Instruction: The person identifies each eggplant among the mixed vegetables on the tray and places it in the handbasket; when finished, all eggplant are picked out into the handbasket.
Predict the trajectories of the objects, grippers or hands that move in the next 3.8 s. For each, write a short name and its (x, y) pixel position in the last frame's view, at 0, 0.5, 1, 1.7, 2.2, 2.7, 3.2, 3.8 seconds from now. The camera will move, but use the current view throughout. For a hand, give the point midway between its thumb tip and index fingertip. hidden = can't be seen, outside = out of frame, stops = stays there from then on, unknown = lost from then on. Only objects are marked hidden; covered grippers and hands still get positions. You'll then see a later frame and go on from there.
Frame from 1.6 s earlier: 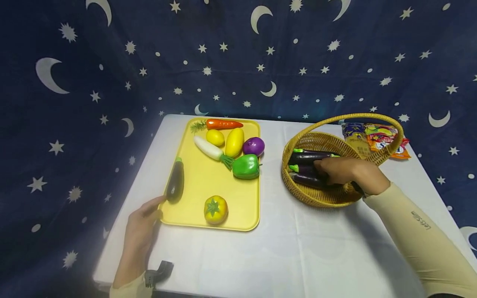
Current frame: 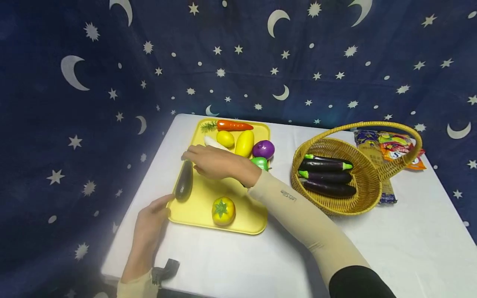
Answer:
dark purple eggplant: (184, 180) (184, 184) (191, 183) (281, 161) (350, 159) (327, 149) (325, 155) (325, 156)
right hand: (192, 163) (190, 171) (202, 168) (308, 166) (374, 161) (347, 144) (347, 153) (346, 155)

